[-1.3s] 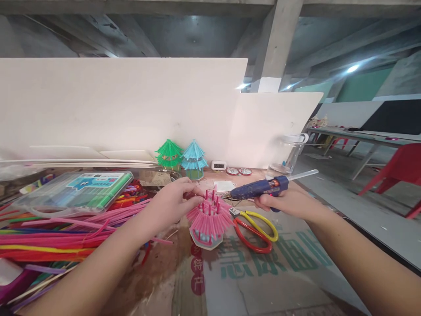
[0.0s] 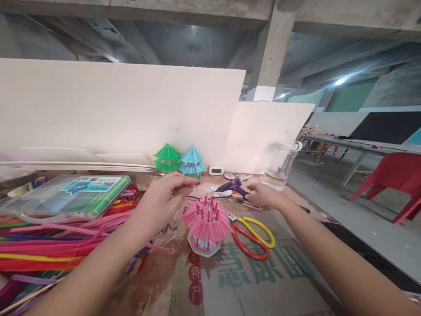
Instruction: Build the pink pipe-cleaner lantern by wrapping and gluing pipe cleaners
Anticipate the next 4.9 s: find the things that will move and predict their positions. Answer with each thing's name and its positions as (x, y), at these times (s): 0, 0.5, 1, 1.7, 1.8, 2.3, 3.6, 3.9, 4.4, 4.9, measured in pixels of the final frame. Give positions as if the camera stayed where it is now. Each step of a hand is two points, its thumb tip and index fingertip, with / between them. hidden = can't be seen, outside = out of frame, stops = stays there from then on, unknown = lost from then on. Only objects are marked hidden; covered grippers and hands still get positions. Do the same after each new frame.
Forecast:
left hand: (192, 187)/(199, 185) (205, 202)/(216, 179) (209, 201)/(215, 175) (205, 208)/(208, 201) (204, 209)/(209, 204) (200, 210)/(209, 205) (202, 208)/(206, 206) (204, 207)/(206, 205) (201, 204)/(203, 195) (209, 222)/(207, 182)
right hand: (244, 195)/(246, 194) (218, 194)/(212, 199) (220, 201)/(217, 207) (219, 205)/(218, 210) (220, 205)/(218, 210) (220, 205)/(219, 211) (217, 207)/(218, 212) (220, 199)/(215, 200) (244, 187)/(254, 200) (235, 194)/(235, 186)

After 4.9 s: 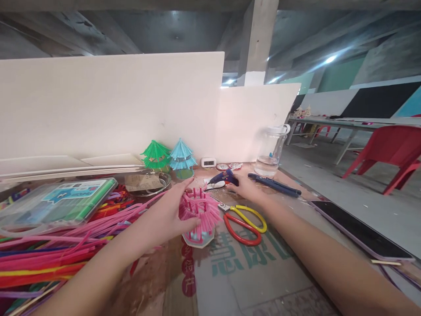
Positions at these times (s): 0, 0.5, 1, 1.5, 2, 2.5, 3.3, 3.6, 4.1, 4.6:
blue hot glue gun: (224, 177) (231, 166) (238, 158) (243, 168) (247, 159) (242, 159) (247, 152) (243, 169) (238, 178) (235, 181)
left hand: (197, 218)/(194, 177) (186, 219)/(194, 178) (191, 197)/(196, 194) (195, 200)/(199, 191) (205, 210)/(205, 187) (200, 204)/(207, 211) (188, 218)/(192, 225) (192, 202)/(198, 198) (195, 201)/(200, 201) (196, 199)/(199, 202)
right hand: (227, 186)/(227, 177) (229, 174)/(231, 176) (233, 169)/(234, 172) (244, 177)/(241, 189) (255, 165)/(238, 179) (251, 166)/(233, 180) (256, 156)/(242, 170) (250, 175)/(238, 191) (243, 186)/(243, 201) (237, 190)/(243, 203)

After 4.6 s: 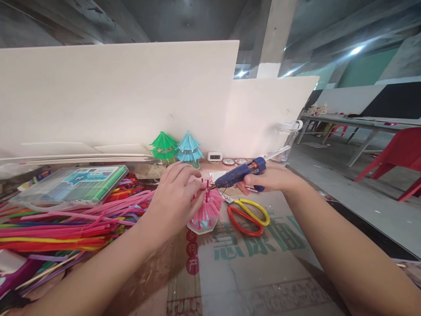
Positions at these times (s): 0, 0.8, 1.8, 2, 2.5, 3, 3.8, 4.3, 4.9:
blue hot glue gun: (241, 173) (239, 173) (240, 174) (239, 174) (253, 156) (227, 166) stops
left hand: (202, 188)/(205, 190) (203, 187)/(203, 188) (202, 187)/(203, 188) (202, 187)/(203, 189) (200, 186)/(201, 187) (200, 186)/(201, 187) stops
right hand: (243, 181)/(248, 195) (239, 182)/(253, 189) (237, 183)/(254, 188) (238, 183)/(252, 189) (258, 153)/(243, 174) (225, 171)/(227, 171) (235, 176)/(237, 171) (212, 195)/(206, 196) (200, 196)/(195, 199)

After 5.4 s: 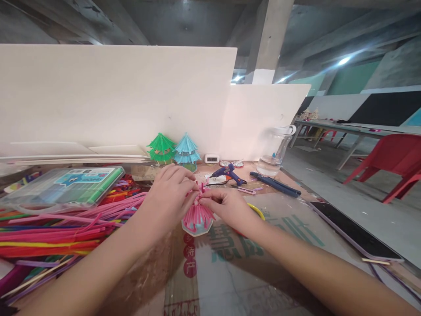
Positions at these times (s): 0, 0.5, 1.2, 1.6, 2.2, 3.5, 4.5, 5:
left hand: (197, 189)/(196, 193) (197, 190)/(196, 193) (187, 185)/(188, 173) (192, 210)/(189, 172) (193, 211)/(191, 171) (182, 186)/(191, 193) (191, 188)/(196, 189) (188, 185)/(193, 179)
right hand: (199, 200)/(193, 202) (200, 200)/(193, 202) (216, 182)/(214, 193) (217, 194)/(216, 197) (217, 199)/(213, 201) (219, 199)/(215, 200) (223, 184)/(221, 189) (207, 195)/(201, 197)

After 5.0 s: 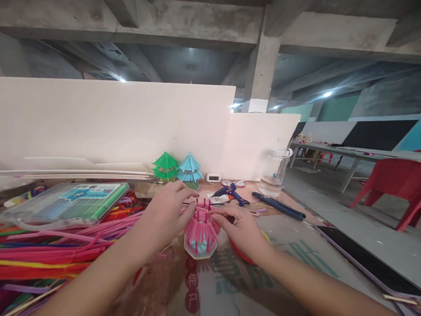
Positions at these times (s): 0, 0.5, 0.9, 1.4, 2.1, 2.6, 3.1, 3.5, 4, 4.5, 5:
left hand: (195, 202)/(199, 196) (202, 220)/(201, 192) (204, 219)/(203, 192) (205, 208)/(209, 205) (206, 209)/(205, 209) (202, 206)/(208, 205) (199, 201)/(202, 191) (204, 228)/(197, 193) (204, 222)/(197, 193) (197, 220)/(198, 194) (192, 209)/(200, 192)
right hand: (213, 213)/(206, 215) (209, 217)/(203, 221) (209, 217)/(205, 224) (209, 217)/(204, 224) (209, 218)/(204, 223) (210, 217)/(205, 224) (224, 205)/(222, 206) (226, 211)/(217, 204) (222, 209)/(214, 204) (220, 212)/(213, 214) (213, 233)/(205, 223)

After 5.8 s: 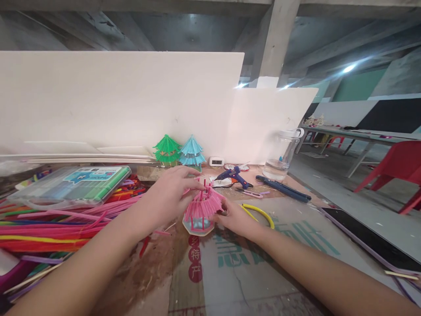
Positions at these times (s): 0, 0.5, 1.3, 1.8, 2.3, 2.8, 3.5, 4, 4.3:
pink pipe-cleaner lantern: (201, 209) (198, 207) (194, 205) (199, 215) (201, 218) (202, 212) stops
left hand: (195, 189)/(204, 191) (194, 204)/(188, 168) unknown
right hand: (207, 216)/(204, 205) (226, 197)/(226, 193) (206, 202)/(201, 206) (212, 223)/(204, 219) (208, 215)/(205, 222) (213, 194)/(206, 197) (213, 194)/(202, 200) (213, 195)/(203, 199) (214, 192)/(206, 197)

